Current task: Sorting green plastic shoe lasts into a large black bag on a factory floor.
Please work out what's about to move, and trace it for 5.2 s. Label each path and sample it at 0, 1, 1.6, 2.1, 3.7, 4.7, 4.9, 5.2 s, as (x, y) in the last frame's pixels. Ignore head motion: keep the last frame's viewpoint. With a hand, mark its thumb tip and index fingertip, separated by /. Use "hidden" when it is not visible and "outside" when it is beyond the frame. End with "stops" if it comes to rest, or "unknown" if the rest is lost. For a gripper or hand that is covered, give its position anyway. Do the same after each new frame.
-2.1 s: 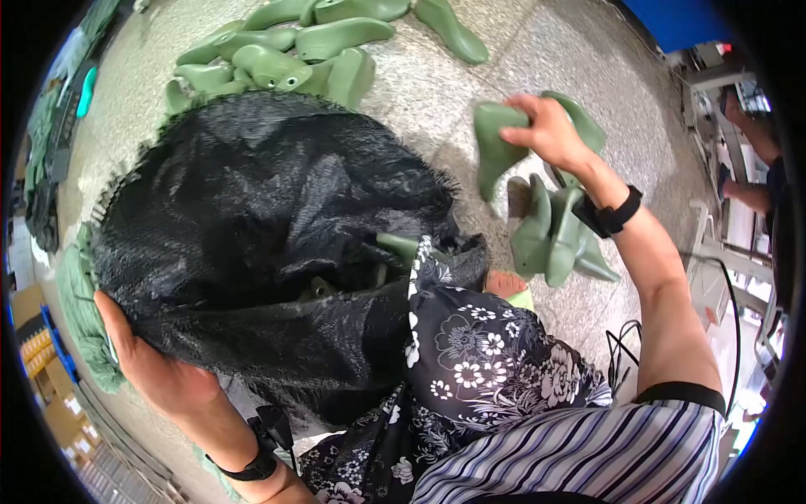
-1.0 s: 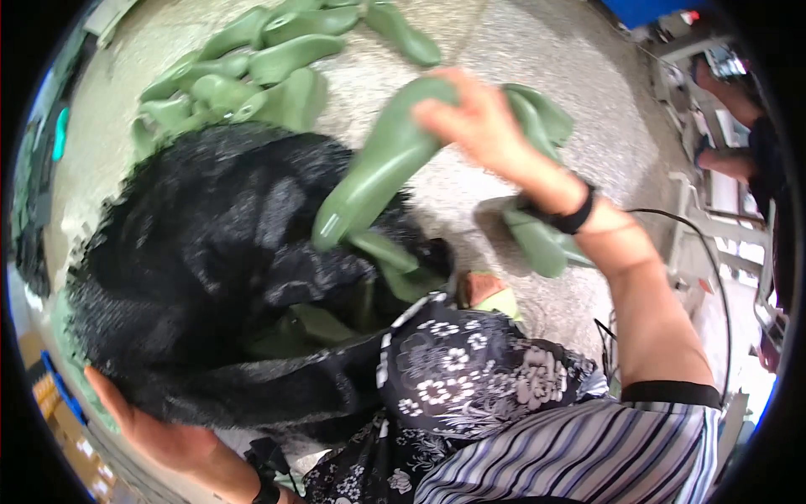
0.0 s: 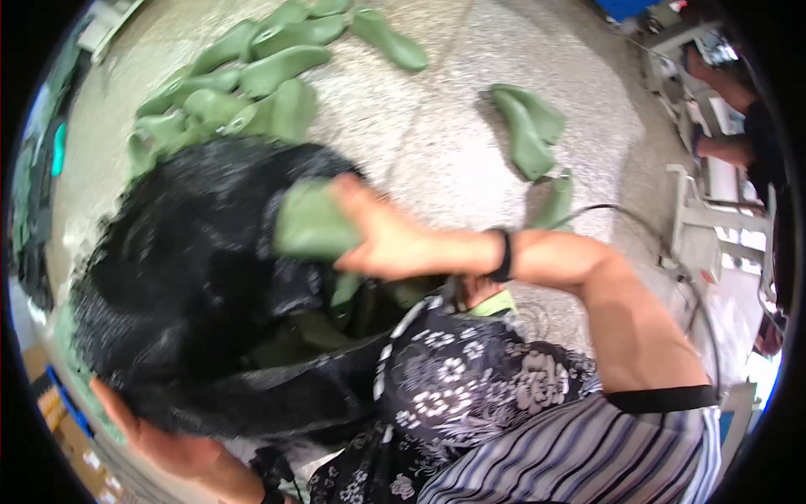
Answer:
large black woven bag: (227, 290) (223, 298) (254, 317) (246, 320) (234, 337) (163, 488) (174, 486) (179, 465)
green plastic shoe last: (315, 223) (318, 294) (318, 294) (318, 294) (318, 294) hidden hidden hidden
green plastic shoe last: (554, 204) (415, 193) (385, 260) (385, 260) (385, 260) hidden hidden hidden
green plastic shoe last: hidden hidden (549, 239) (394, 206) hidden hidden hidden hidden
green plastic shoe last: (523, 136) (523, 136) (523, 136) (523, 136) (527, 108) hidden hidden hidden
left hand: (100, 389)/(104, 352) (100, 394)/(101, 339) (109, 400)/(110, 367) (113, 408)/(117, 352) (116, 387)/(122, 341) (152, 468)/(162, 471) (157, 470)/(180, 481) (153, 439)/(156, 437)
right hand: (346, 253)/(338, 183) (418, 167)/(420, 121) (557, 258)/(541, 221) (398, 225)/(410, 135) (526, 122)/(543, 105) (326, 422)/(302, 406) (304, 421)/(288, 398) (276, 381)/(294, 359)

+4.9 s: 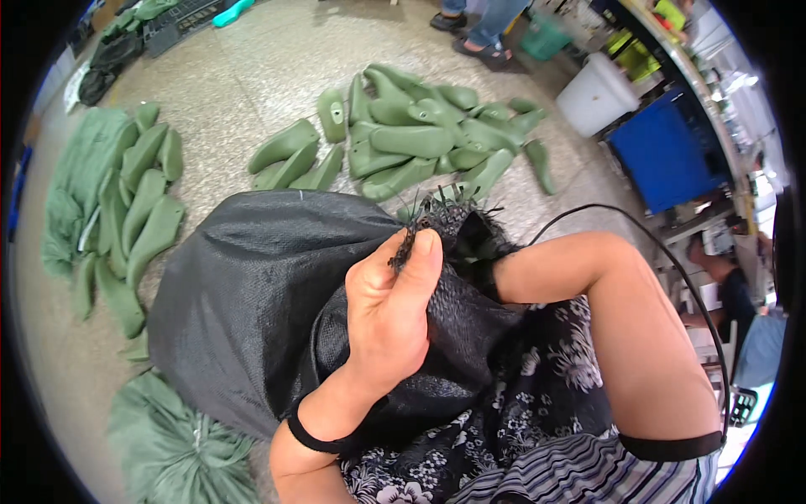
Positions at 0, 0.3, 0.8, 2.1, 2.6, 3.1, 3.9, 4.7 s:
large black woven bag: (309, 309) (283, 308) (400, 239) (488, 269) (491, 288) (490, 283) (464, 294) (474, 288)
green plastic shoe last: (466, 157) (466, 157) (458, 162) (542, 229) (528, 259) (508, 297) hidden hidden
green plastic shoe last: (442, 200) (442, 200) (442, 200) (442, 200) (442, 200) (417, 204) hidden hidden
green plastic shoe last: (489, 173) (489, 173) (489, 173) (489, 173) (489, 173) (489, 173) (489, 173) (543, 277)
left hand: (428, 237)/(440, 276) (341, 235)/(370, 233) (337, 209)/(349, 208) (473, 282)/(450, 264) (505, 353)/(463, 353) (496, 321)/(459, 323) (501, 416)/(455, 424) (486, 362)/(453, 358)
right hand: (496, 327)/(469, 315) (520, 272)/(510, 279) (469, 169)/(464, 151) (531, 237)/(487, 239) (413, 342)/(376, 320) (449, 201)/(441, 184) (537, 332)/(520, 349) (566, 254)/(523, 282)

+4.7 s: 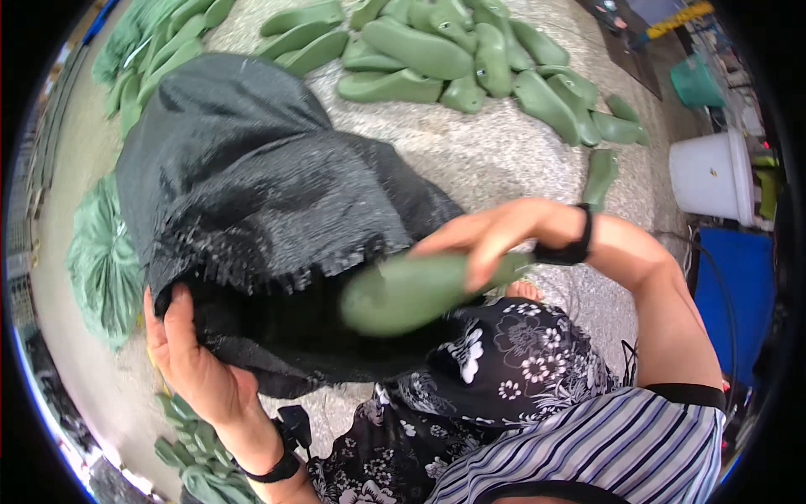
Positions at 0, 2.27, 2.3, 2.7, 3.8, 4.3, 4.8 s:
large black woven bag: (271, 220) (264, 221) (267, 210) (316, 184) (309, 154) (293, 157) (297, 143)
green plastic shoe last: (418, 48) (418, 48) (418, 48) (406, 34) hidden hidden hidden
left hand: (178, 294)/(162, 262) (224, 296)/(187, 258) (232, 290)/(194, 253) (242, 192)/(230, 192) (227, 172)/(233, 160) (208, 174)/(210, 166) (110, 227)/(114, 210)
right hand: (478, 289)/(410, 277) (455, 132)/(443, 122) (465, 102)/(457, 97) (412, 75)/(425, 27) (490, 73)/(510, 39) (535, 76)/(487, 56) (238, 223)/(227, 204)

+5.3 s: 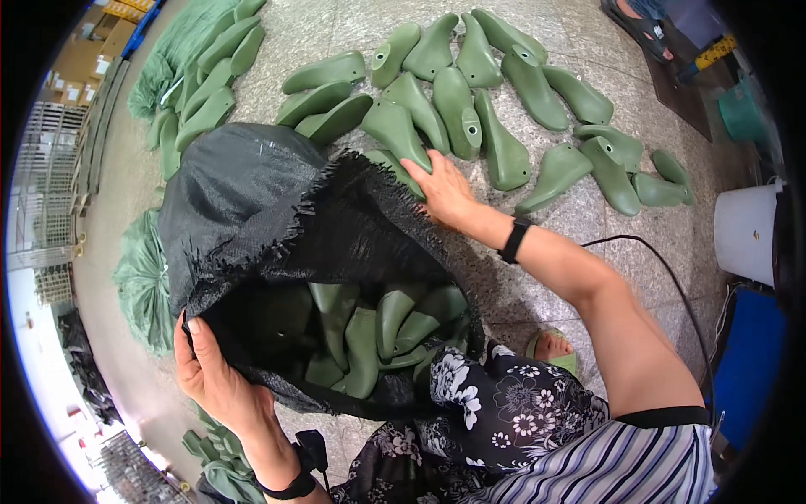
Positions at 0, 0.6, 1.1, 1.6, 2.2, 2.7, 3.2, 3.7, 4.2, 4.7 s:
large black woven bag: (302, 265) (268, 319) (215, 398) (291, 306) (314, 283) (301, 316) (318, 271) (305, 294) (313, 304) (336, 263)
green plastic shoe last: (397, 173) (499, 233) (315, 385) hidden hidden hidden hidden hidden hidden hidden
green plastic shoe last: (501, 145) (501, 145) (501, 145) (501, 145) (499, 147) (331, 354) hidden hidden hidden hidden
green plastic shoe last: (554, 176) (554, 176) (554, 176) (554, 176) (554, 176) (554, 176) (554, 176) (527, 228) hidden hidden
left hand: (192, 323)/(196, 302) (191, 314)/(192, 295) (151, 422)/(147, 406) (237, 321)/(226, 298) (238, 300)/(240, 305) (208, 452)/(181, 429) (221, 322)/(215, 310) (216, 319)/(213, 306) (183, 375)/(184, 348) (222, 295)/(227, 277)
right hand: (417, 200)/(407, 161) (533, 248)/(531, 223) (321, 388)/(302, 346) (283, 363)/(282, 350) (483, 150)/(494, 123) (327, 382)/(294, 352) (499, 261)/(477, 238) (528, 247)/(515, 221) (258, 302)/(249, 292) (594, 168)/(613, 127)

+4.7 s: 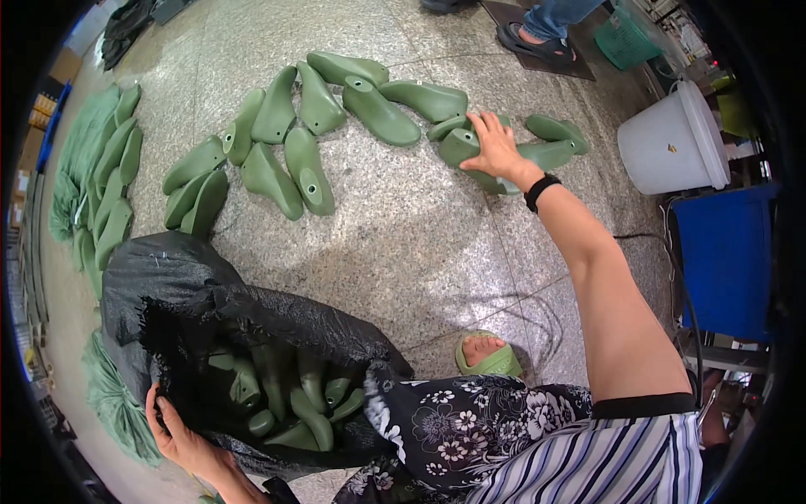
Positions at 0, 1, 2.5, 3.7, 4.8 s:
large black woven bag: (233, 346) (243, 348) (232, 436) (183, 443) (267, 375)
green plastic shoe last: (472, 157) (451, 273) hidden hidden hidden
green plastic shoe last: (456, 126) (477, 232) (442, 344) hidden hidden
left hand: (157, 399)/(157, 383) (160, 412)/(161, 393) (156, 478)/(151, 463) (157, 432)/(149, 423) (291, 463)/(249, 458)
right hand: (465, 160)/(472, 112) (442, 264)/(465, 248) (218, 451)/(209, 439) (236, 433)/(217, 424) (405, 239)/(397, 224)

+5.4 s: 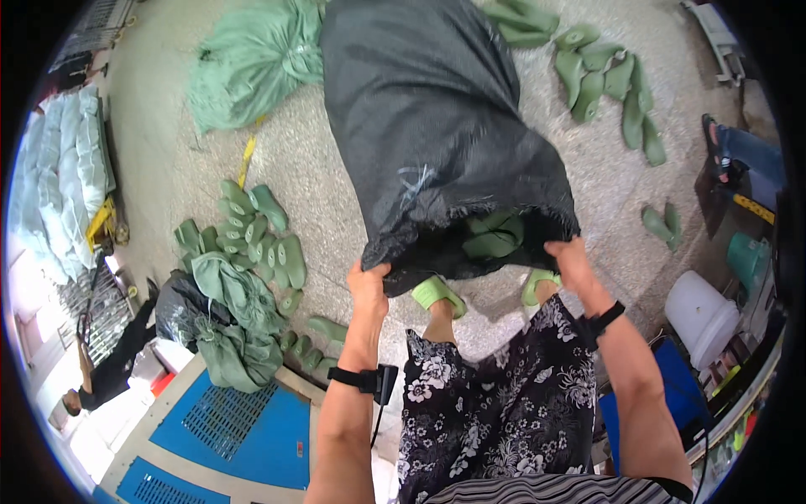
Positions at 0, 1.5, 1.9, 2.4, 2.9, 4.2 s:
large black woven bag: (441, 145) outside (362, 140) (441, 214) (418, 206) (443, 274)
left hand: (388, 267)/(384, 251) (111, 161)/(132, 148) (238, 245)/(268, 236) (375, 312)/(383, 310) (386, 292)/(388, 285) (370, 369)/(365, 353)

